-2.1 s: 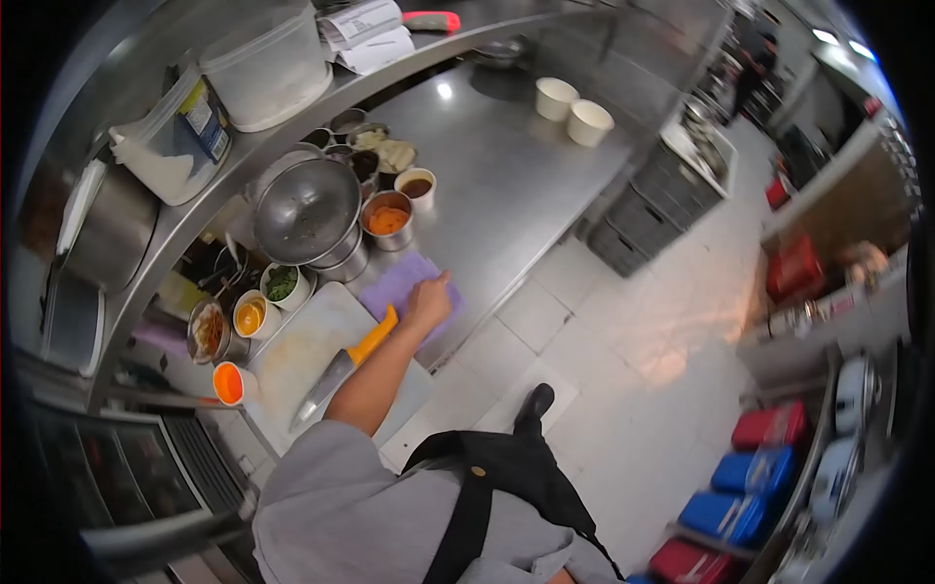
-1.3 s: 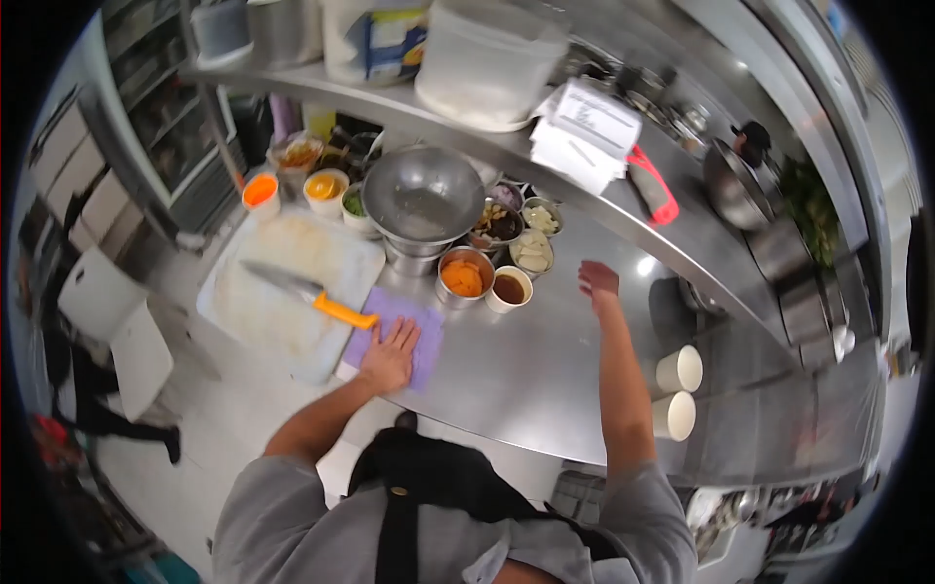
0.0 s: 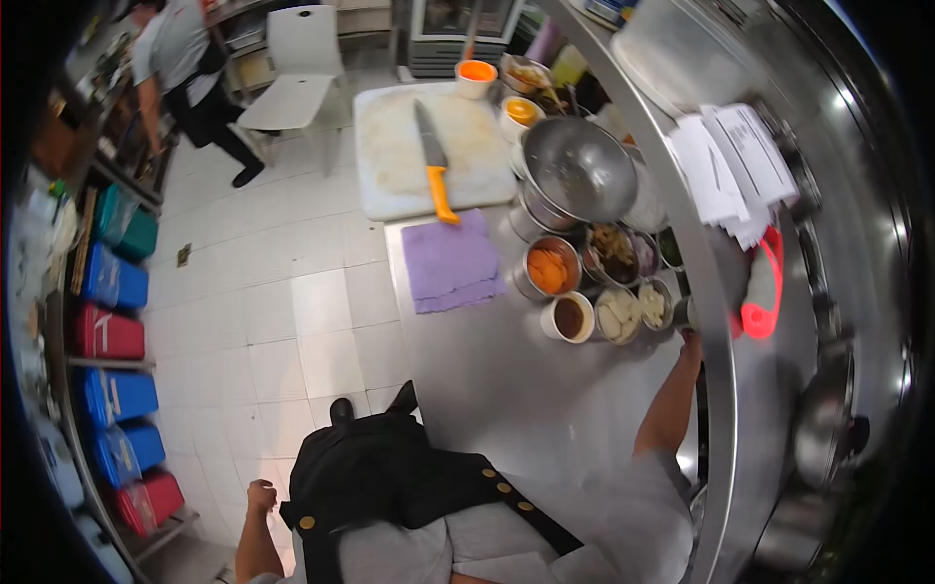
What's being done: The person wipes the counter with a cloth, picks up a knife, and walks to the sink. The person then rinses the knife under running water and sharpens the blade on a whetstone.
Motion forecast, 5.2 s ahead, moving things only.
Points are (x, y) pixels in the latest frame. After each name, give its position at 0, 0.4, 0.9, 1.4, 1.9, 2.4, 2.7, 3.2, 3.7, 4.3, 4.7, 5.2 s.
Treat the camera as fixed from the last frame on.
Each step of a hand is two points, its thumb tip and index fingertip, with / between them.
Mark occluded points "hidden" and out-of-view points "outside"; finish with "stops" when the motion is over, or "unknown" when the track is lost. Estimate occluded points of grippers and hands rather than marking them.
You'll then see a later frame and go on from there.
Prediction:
purple cloth: (453, 263) (453, 263) (449, 365) (458, 372) (614, 424) (671, 315) (670, 354) (497, 367) stops
small steel bowl of white shredded food: hidden (670, 360) (487, 333) (450, 265) stops
left hand: (269, 485)/(269, 475) (384, 326)/(393, 306) (447, 391)/(471, 372) (314, 363)/(322, 351) (282, 458)/(285, 453) (280, 512)/(285, 513) (284, 497)/(292, 492) (250, 437)/(257, 434) (251, 269)/(263, 266) (229, 247)/(235, 246) (257, 181)/(262, 186) (302, 83)/(307, 90)
right hand: (700, 318)/(697, 318) (685, 376)/(680, 376) (514, 356)/(510, 370) (472, 283)/(470, 296) (617, 397)/(633, 402) (667, 299)/(664, 293) (646, 350)/(651, 332) (466, 364)/(480, 342) (475, 333)/(489, 324) (386, 116)/(377, 108) outside outside

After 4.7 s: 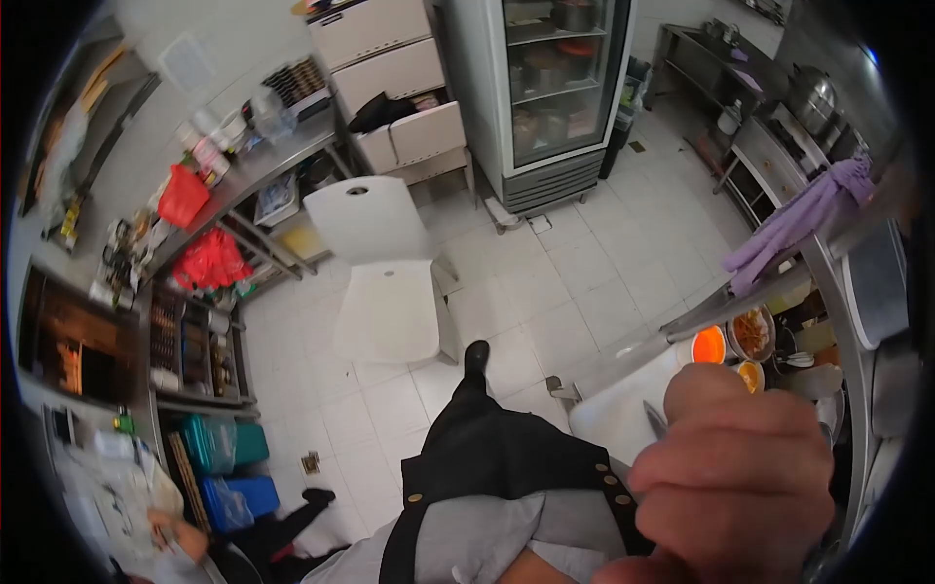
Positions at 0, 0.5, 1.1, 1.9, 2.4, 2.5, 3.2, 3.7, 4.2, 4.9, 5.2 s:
chef's knife with orange handle: (656, 419) (656, 419) (655, 471) (580, 524) outside outside hidden hidden hidden hidden hidden
left hand: (432, 475)/(434, 468) (416, 316)/(424, 318) (501, 261)/(515, 267) (560, 562)/(562, 564) outside outside unknown
right hand: (576, 567)/(645, 543) (559, 225)/(570, 216) (673, 508)/(684, 508) (494, 560)/(502, 570) outside outside unknown

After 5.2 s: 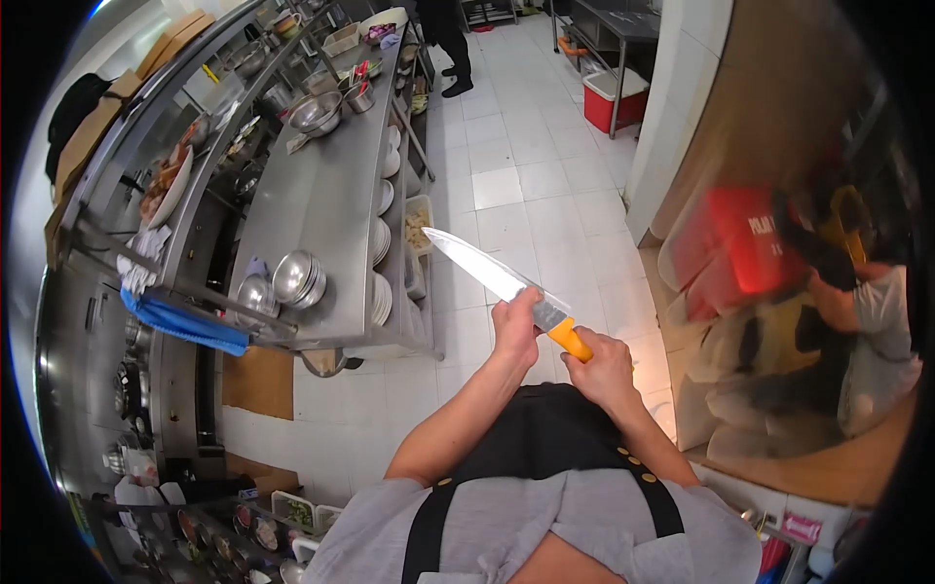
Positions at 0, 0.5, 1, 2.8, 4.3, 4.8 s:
chef's knife with orange handle: (510, 289) (513, 109) (586, 41) outside outside (553, 0)
left hand: (537, 287)/(536, 287) (534, 106)/(536, 109) (528, 91)/(530, 94) (506, 43)/(505, 49) outside outside
right hand: (567, 353)/(576, 327) (550, 147)/(557, 134) (589, 55)/(576, 55) outside outside (537, 0)/(537, 2)

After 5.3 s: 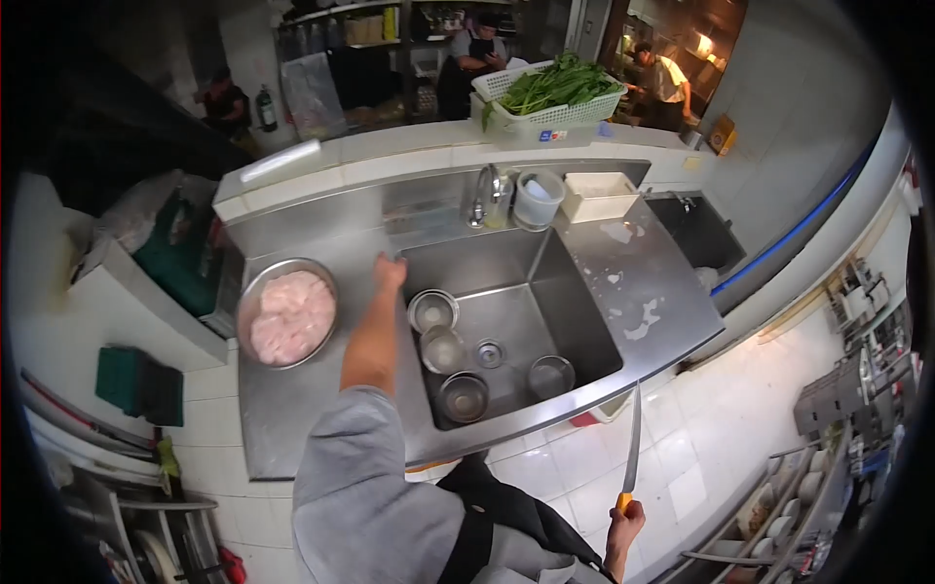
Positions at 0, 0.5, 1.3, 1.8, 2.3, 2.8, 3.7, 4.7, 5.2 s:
chef's knife with orange handle: (631, 456) (663, 431) (658, 401) (693, 372) (740, 370) (740, 331) (733, 297) (681, 292) (495, 246)
gray rectangular whetstone: (424, 223) (422, 218) (439, 256) (611, 305) (648, 283) (645, 286) (669, 283) stops
left hand: (405, 256)/(380, 250) (402, 232)/(381, 225) (440, 274)/(431, 271) (607, 318)/(597, 315) (644, 302)/(631, 288) (650, 301)/(630, 296) (666, 301)/(655, 280) (506, 229)/(500, 205) (463, 281)/(463, 279)
right hand: (613, 508)/(620, 506) (650, 474)/(647, 488) (649, 447)/(650, 448) (690, 418)/(693, 412) (740, 411)/(741, 405) (747, 373)/(748, 367) (751, 327)/(749, 321) (708, 324)/(707, 317) (533, 272)/(533, 267)

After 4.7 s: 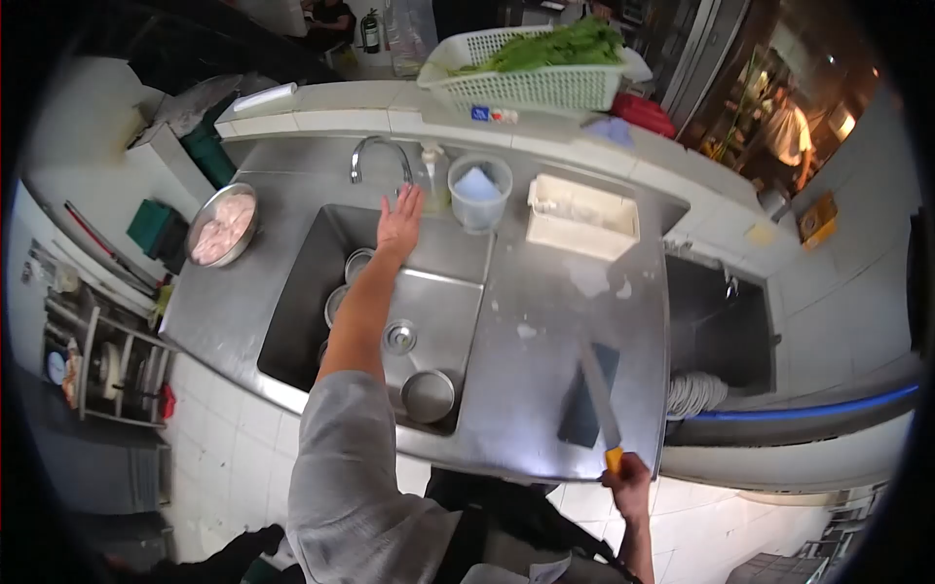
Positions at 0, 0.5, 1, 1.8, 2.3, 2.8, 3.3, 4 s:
chef's knife with orange handle: (600, 404) (369, 230) (364, 228) (348, 234) (367, 253) (357, 239) (358, 235) (366, 229)
left hand: (408, 216)/(413, 187) (354, 254)/(364, 251) (383, 239)/(391, 242) (383, 233)/(393, 237) (356, 214)/(330, 220) (364, 235)/(369, 242) (361, 242)/(359, 242) (352, 240)/(359, 238)
right hand: (603, 470)/(611, 460) (395, 275)/(402, 269) (377, 258)/(385, 252) (367, 261)/(376, 254) (379, 255)/(370, 273) (367, 234)/(358, 255) (369, 231)/(361, 252) (374, 226)/(366, 247)

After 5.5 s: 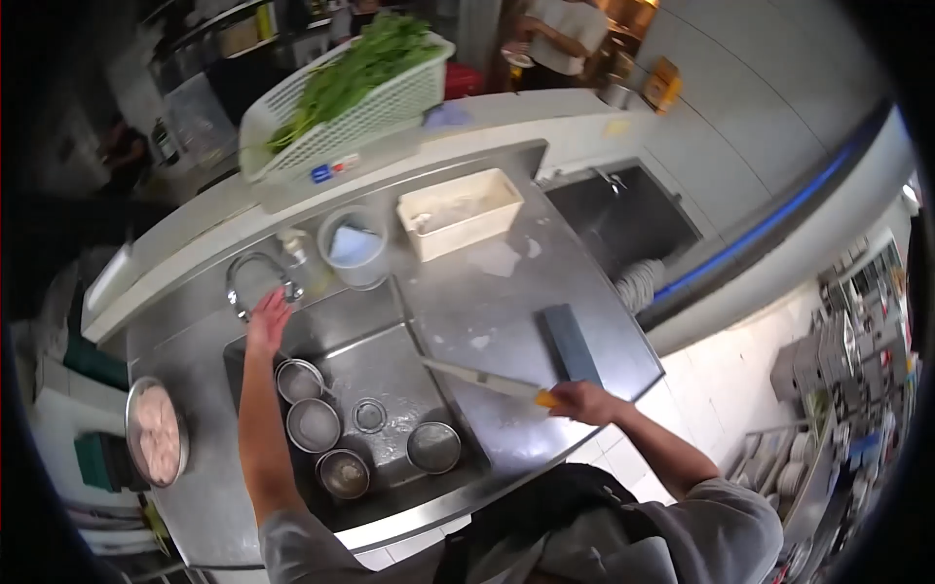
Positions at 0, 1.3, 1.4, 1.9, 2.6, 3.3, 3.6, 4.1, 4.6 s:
chef's knife with orange handle: (500, 385) (627, 357) (622, 329) (623, 366) (594, 364) (566, 369) (571, 368) (562, 339) (574, 362)
left hand: (267, 298)/(273, 288) (623, 359)/(604, 339) (619, 345)/(598, 323) (627, 363)/(601, 342) (601, 376)/(558, 359) (577, 379)/(533, 359) (578, 380)/(534, 366) (577, 369)/(533, 353) (584, 380)/(541, 361)
right hand: (551, 412)/(550, 392) (659, 363)/(646, 350) (654, 347)/(641, 332) (653, 363)/(639, 350) (614, 366)/(601, 351) (593, 363)/(578, 348) (595, 360)/(579, 346) (595, 345)/(578, 331) (599, 358)/(583, 343)

